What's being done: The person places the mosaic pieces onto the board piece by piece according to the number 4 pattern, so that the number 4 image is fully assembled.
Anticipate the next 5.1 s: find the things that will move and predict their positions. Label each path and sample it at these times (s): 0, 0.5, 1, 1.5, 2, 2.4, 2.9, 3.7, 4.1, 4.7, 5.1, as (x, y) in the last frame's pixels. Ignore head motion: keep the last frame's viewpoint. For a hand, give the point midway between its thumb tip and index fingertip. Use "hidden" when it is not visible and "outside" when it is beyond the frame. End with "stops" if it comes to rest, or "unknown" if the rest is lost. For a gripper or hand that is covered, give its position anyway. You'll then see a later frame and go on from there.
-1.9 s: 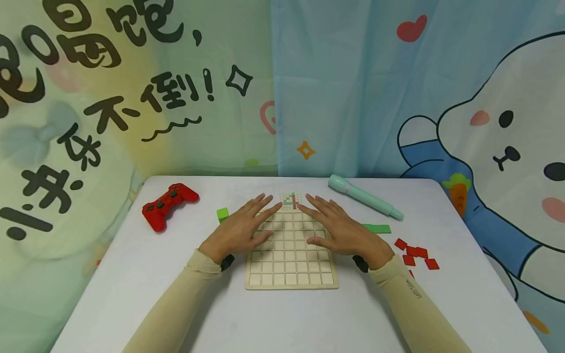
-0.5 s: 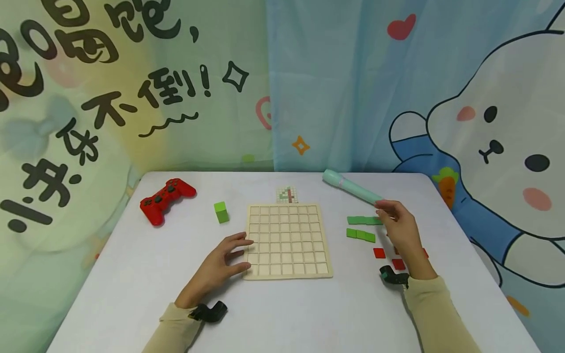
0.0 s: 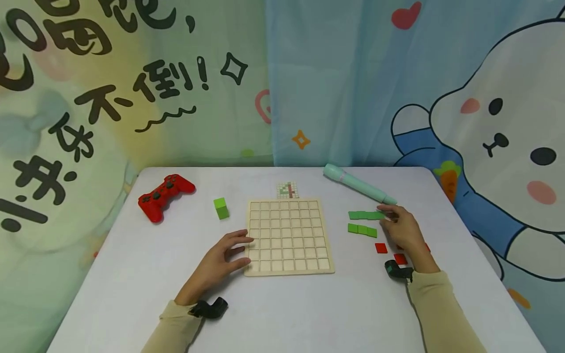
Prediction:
mint green square tile: (380, 216) (381, 216) (379, 218) (380, 212) (350, 201) (305, 199) (294, 201) stops
right hand: (383, 212) (384, 214) (386, 217) (384, 211) (355, 200) (314, 198) (301, 201) (300, 204) (312, 191) (363, 201) (355, 209)

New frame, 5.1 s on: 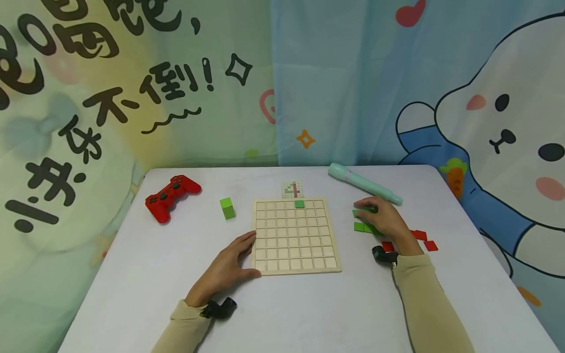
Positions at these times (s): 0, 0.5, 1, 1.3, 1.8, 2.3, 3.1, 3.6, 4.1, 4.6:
mint green square tile: (373, 213) (371, 213) (372, 213) (369, 212) (354, 207) (329, 202) (292, 205) (292, 209) stops
right hand: (360, 208) (360, 212) (361, 211) (362, 212) (360, 207) (336, 201) (299, 204) (297, 209) stops

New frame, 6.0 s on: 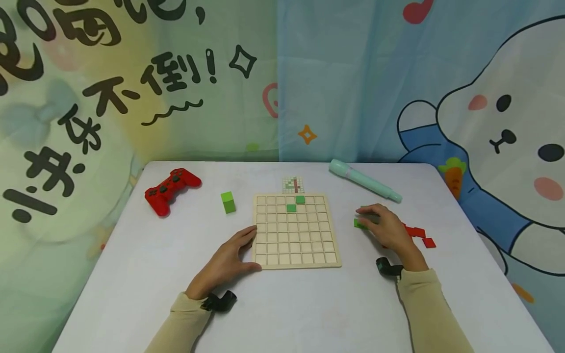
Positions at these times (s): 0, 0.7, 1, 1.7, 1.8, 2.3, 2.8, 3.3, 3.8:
lime green square tile: (358, 223) (359, 222) (359, 223) (343, 210) (337, 206) (302, 208) (283, 216) stops
right hand: (362, 215) (364, 221) (364, 222) (349, 210) (343, 206) (309, 207) (289, 215) stops

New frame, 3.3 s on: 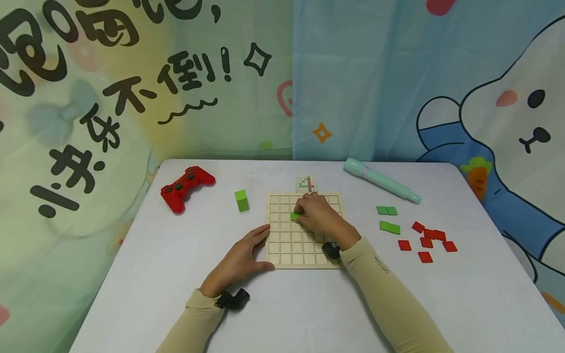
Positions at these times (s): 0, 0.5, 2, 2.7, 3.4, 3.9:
right hand: (302, 217) (305, 214) (384, 217) (392, 224) (398, 226) (394, 222)

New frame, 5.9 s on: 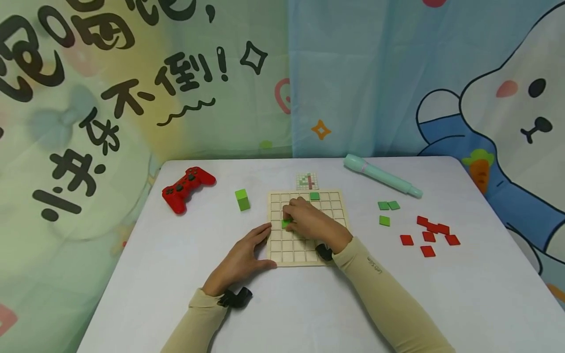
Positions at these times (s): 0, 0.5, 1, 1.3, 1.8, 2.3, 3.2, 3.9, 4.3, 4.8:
mint green square tile: (394, 205) (394, 205) (394, 205) (394, 205) (393, 205) (394, 206) (377, 198) (304, 221) (289, 231) (287, 233)
right hand: (292, 225) (309, 212) (375, 197) (392, 199) (395, 201) (397, 205) (380, 200) (310, 221) (296, 231) (294, 233)

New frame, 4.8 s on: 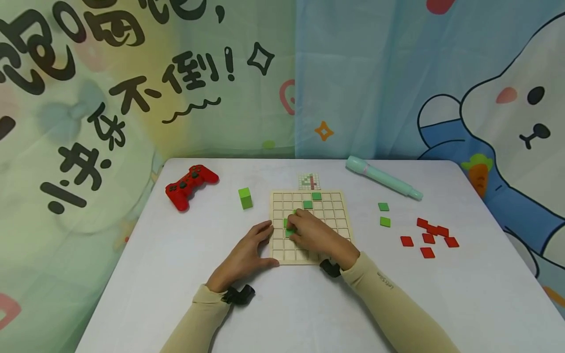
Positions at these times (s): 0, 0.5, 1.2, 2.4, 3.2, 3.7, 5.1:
lime green square tile: (385, 222) (385, 222) (385, 222) (386, 221) (374, 217) (325, 223) (300, 232)
right hand: (296, 233) (301, 224) (395, 199) (388, 221) (377, 217) (329, 223) (305, 233)

